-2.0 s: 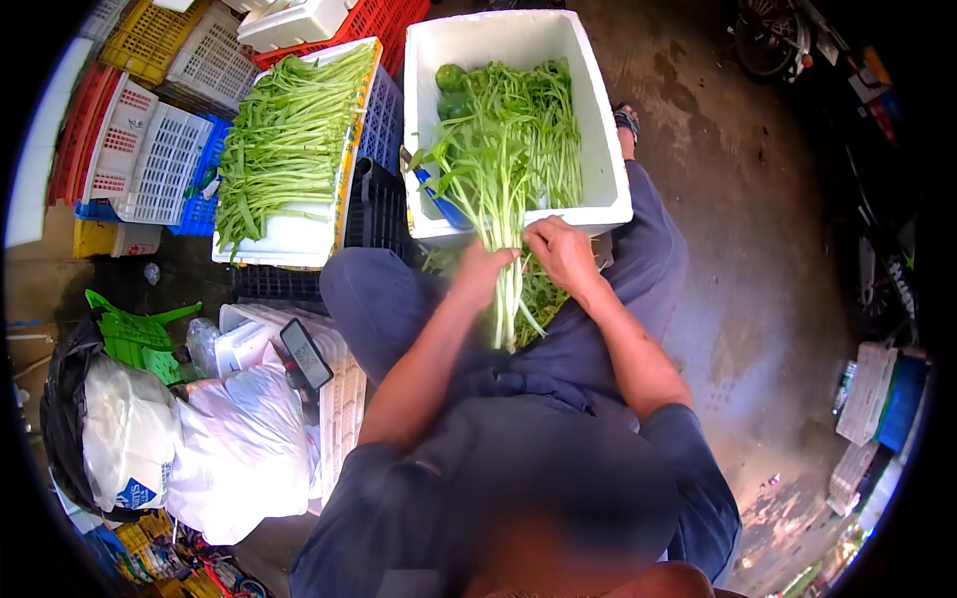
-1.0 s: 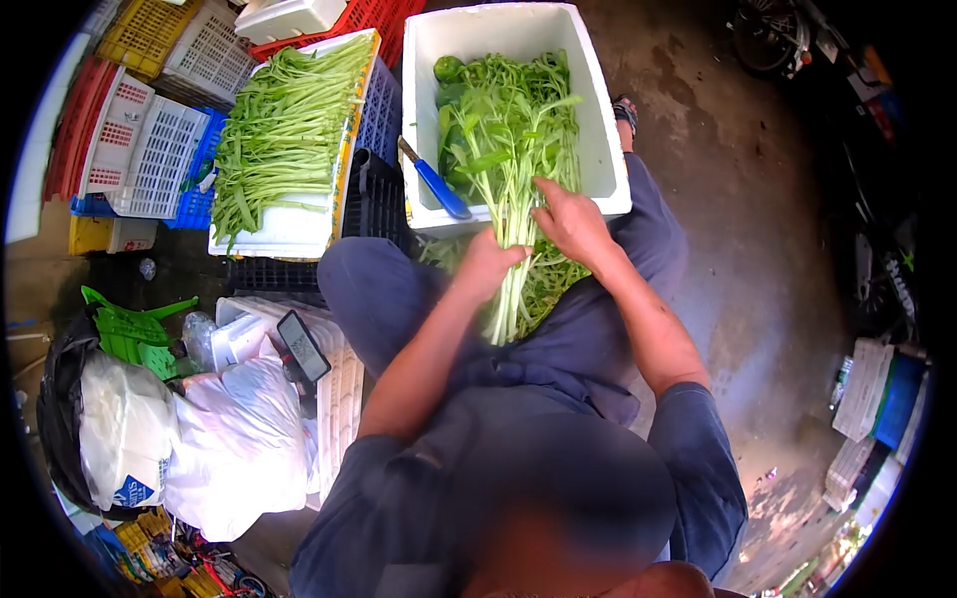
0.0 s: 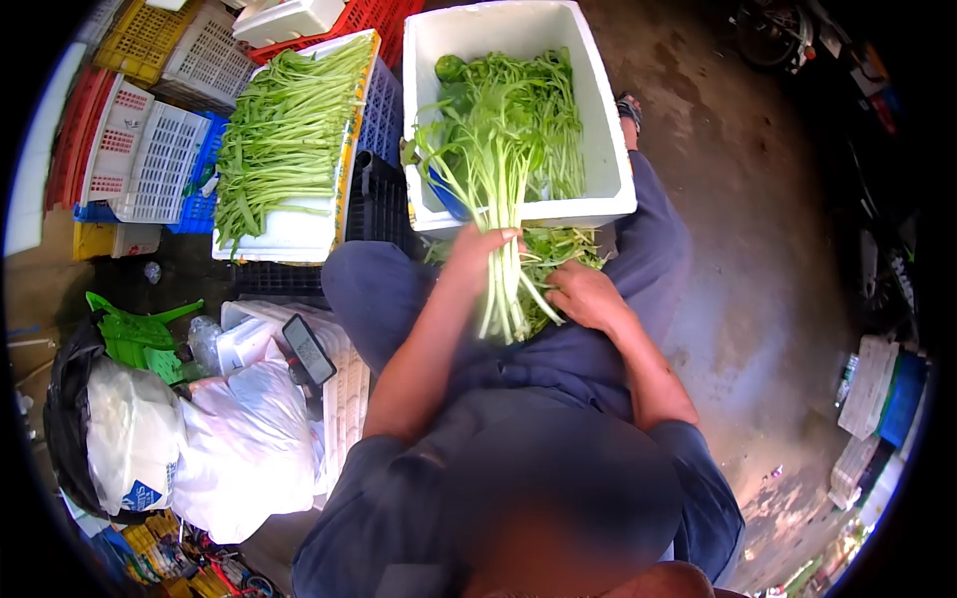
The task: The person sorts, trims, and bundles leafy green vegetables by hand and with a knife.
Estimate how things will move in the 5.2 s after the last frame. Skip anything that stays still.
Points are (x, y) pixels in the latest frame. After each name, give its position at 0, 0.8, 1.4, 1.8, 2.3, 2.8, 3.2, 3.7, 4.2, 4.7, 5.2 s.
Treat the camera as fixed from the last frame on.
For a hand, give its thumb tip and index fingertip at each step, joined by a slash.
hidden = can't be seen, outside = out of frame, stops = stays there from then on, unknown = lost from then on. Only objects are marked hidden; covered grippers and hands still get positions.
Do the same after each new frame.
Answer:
left hand: (511, 232)/(515, 221) (519, 210)/(516, 207) (506, 213)/(520, 201) (506, 216)/(519, 202) (502, 213)/(510, 198) (494, 208)/(507, 190) (491, 208)/(503, 200) (495, 211)/(517, 215) (491, 211)/(510, 209) stops
right hand: (553, 295)/(554, 283) (526, 292)/(540, 275) (533, 286)/(541, 286) (513, 276)/(520, 260) (505, 269)/(512, 267) (568, 270)/(569, 257) (514, 226)/(509, 218) (515, 190)/(514, 193) (515, 219)/(518, 221) (511, 222)/(515, 226) (513, 226)/(517, 231)

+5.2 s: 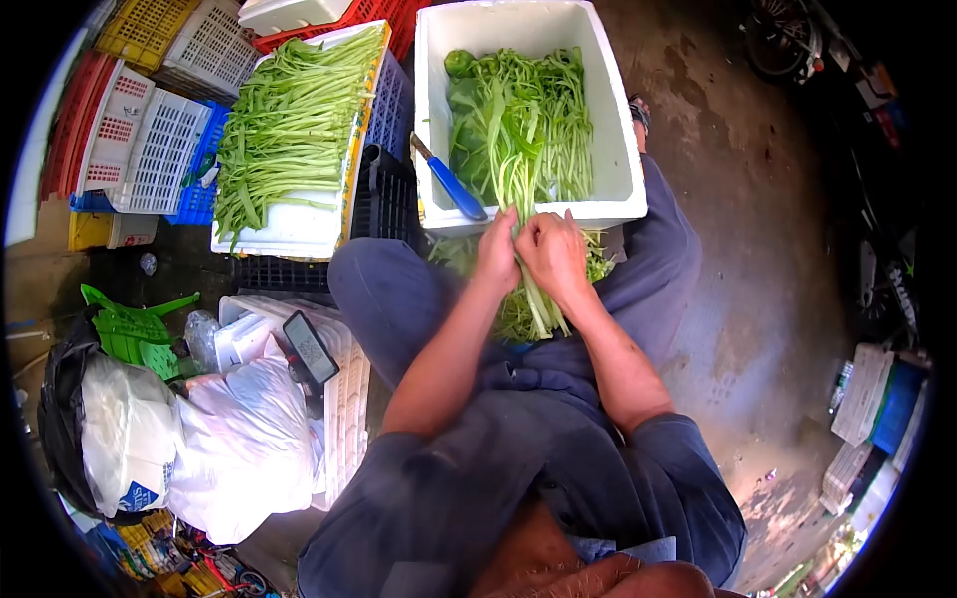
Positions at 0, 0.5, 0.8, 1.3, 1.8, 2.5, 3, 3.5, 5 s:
bunch of water spinach: (517, 200) (515, 204) (512, 205) (515, 209) (523, 210) (526, 208) (535, 210) (523, 201) (524, 209)
left hand: (510, 212)/(521, 206) (504, 204)/(526, 210) (506, 206)/(526, 213) (505, 212)/(535, 195) (514, 220)/(548, 207) (519, 225)/(552, 212) (537, 230)/(557, 218) (532, 222)/(547, 208) (531, 224)/(551, 212)
right hand: (529, 228)/(533, 233) (525, 284)/(530, 283) (597, 281)/(604, 284) (611, 273)/(614, 273) (550, 199)/(541, 198) (557, 189)/(553, 192) (576, 194)/(579, 194) (578, 282)/(580, 277) (584, 179)/(589, 179)

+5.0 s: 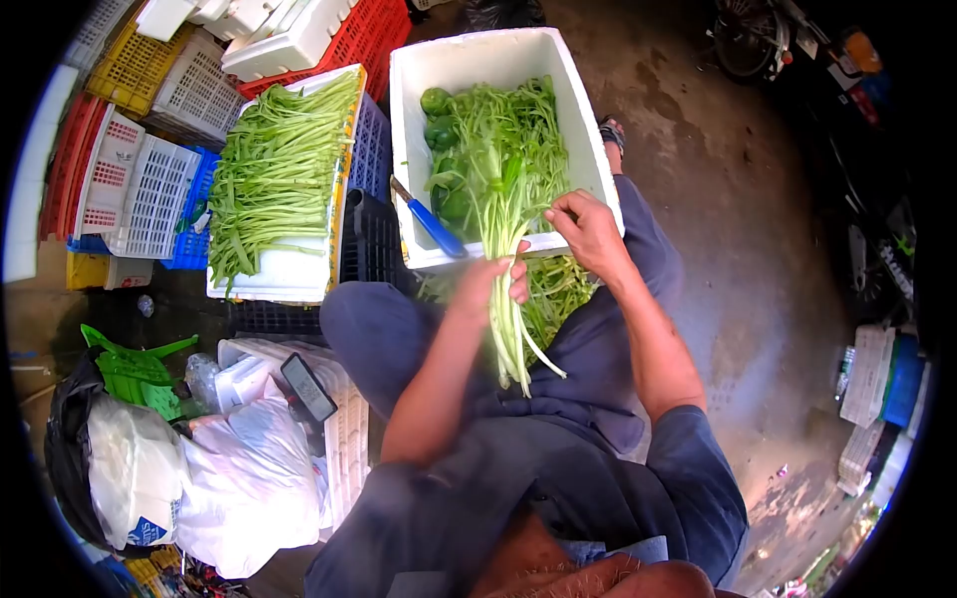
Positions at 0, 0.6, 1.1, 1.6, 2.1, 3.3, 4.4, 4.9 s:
bunch of water spinach: (499, 245) (507, 248) (437, 218) (390, 196) (360, 170) (429, 200) (411, 208) (429, 212)
long water spinach stalk: hidden hidden hidden hidden (501, 174) (470, 238) (432, 242) (451, 233)
left hand: (507, 259)/(526, 245) (515, 269)/(532, 256) (458, 225)/(457, 206) (421, 211)/(432, 199) (393, 181)/(392, 185) (474, 227)/(470, 221) (422, 224)/(438, 228) (444, 219)/(460, 227)
right hand: (554, 211)/(560, 211) (624, 191)/(620, 193) (528, 302)/(539, 261) (451, 297)/(454, 270) (506, 206)/(515, 202) (490, 307)/(501, 291) (478, 217)/(474, 212) (460, 200)/(461, 207)

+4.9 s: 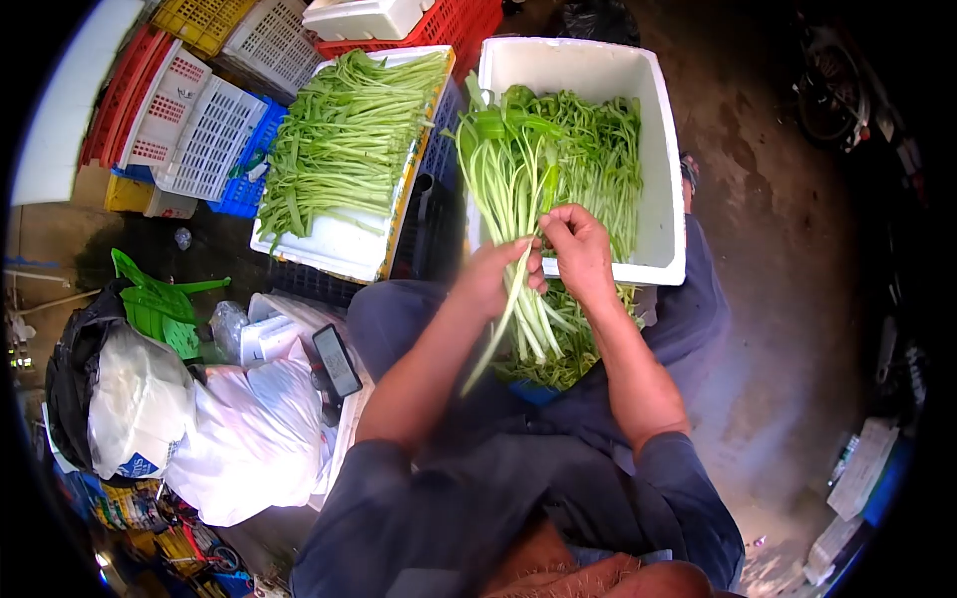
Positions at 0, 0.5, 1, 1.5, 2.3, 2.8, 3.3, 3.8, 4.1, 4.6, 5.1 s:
bunch of water spinach: (508, 224) (513, 236) (493, 221) (468, 213) (457, 202) (414, 180) (418, 180) (426, 195) (425, 200) (439, 205) (463, 210)
small handful of water spinach: hidden hidden hidden hidden (583, 171) (615, 163) (600, 149) (553, 137) (536, 193) (528, 242) (528, 242)
long water spinach stalk: (526, 251) (533, 259) (527, 262) (508, 231) hidden hidden hidden hidden hidden hidden hidden
single water spinach stalk: hidden hidden hidden hidden hidden hidden hidden hidden hidden (582, 172) (561, 206)
yellowish leaf: (549, 190) (549, 200) (573, 249) hidden hidden hidden hidden hidden hidden hidden hidden
left hand: (523, 237)/(536, 247) (534, 249)/(542, 244) (522, 234)/(526, 232) (505, 219)/(506, 218) (497, 220)/(497, 216) (457, 199)/(453, 196) (460, 200)/(457, 197) (470, 214)/(468, 209) (468, 214)/(467, 212) (479, 220)/(475, 216) (504, 231)/(501, 223)
right hand: (543, 219)/(541, 226) (544, 231)/(545, 242) (551, 303)/(553, 309) (553, 355)/(555, 338) (560, 297)/(560, 290) (613, 211)/(622, 217) (594, 198)/(610, 200) (603, 224)/(623, 215) (595, 237)/(606, 238) (609, 233)/(622, 223) (569, 289)/(571, 282)

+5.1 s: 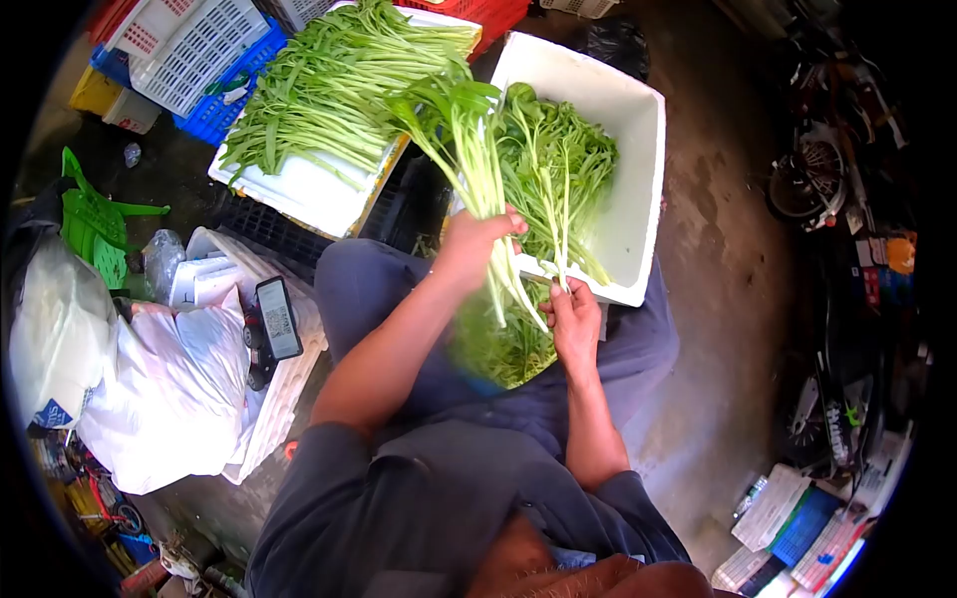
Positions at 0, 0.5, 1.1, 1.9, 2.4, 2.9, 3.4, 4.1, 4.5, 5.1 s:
bunch of water spinach: (478, 187) (487, 192) (500, 196) (520, 218) (512, 218) (485, 197) (489, 201) (483, 195) (502, 205) (518, 214)
single water spinach stalk: (564, 209) (536, 218) (555, 204) (551, 218) (542, 219) hidden hidden hidden hidden hidden
single water spinach stalk: hidden hidden hidden hidden hidden hidden hidden (577, 209) (552, 205) (546, 220)
left hand: (517, 218)/(511, 210) (521, 227)/(521, 216) (529, 234)/(529, 217) (544, 255)/(545, 233) (537, 249)/(539, 230) (516, 214)/(512, 205) (519, 217)/(514, 208) (517, 216)/(512, 207) (534, 234)/(530, 219) (536, 246)/(540, 235)
right hand: (554, 289)/(554, 282) (531, 305)/(531, 295) (534, 294)/(537, 289) (566, 253)/(563, 250) (551, 254)/(546, 265) (541, 348)/(551, 352) (613, 257)/(611, 256) (600, 257)/(601, 261) (546, 296)/(552, 291) (550, 302)/(560, 278)

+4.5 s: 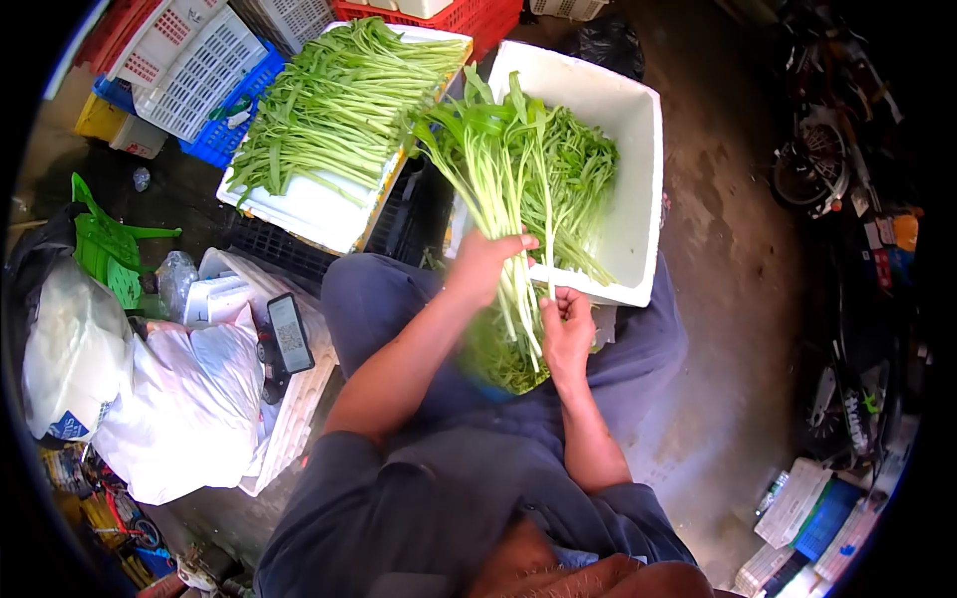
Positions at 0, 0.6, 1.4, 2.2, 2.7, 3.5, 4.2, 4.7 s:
bunch of water spinach: (496, 212) (513, 221) (531, 234) (535, 239) (536, 233) (516, 222) (482, 207) (484, 206)
left hand: (529, 239)/(525, 225) (532, 251)/(537, 240) (534, 265)/(543, 247) (547, 271)/(555, 257) (548, 273)/(551, 250) (535, 258)/(539, 239) (508, 230)/(516, 207) (518, 233)/(512, 214)
right hand: (547, 300)/(553, 295) (548, 305)/(558, 281) (606, 197)/(609, 189) (582, 250)/(582, 253) (574, 252)/(569, 255) (532, 309)/(534, 294) (583, 262)/(597, 266) (594, 286)/(598, 286)

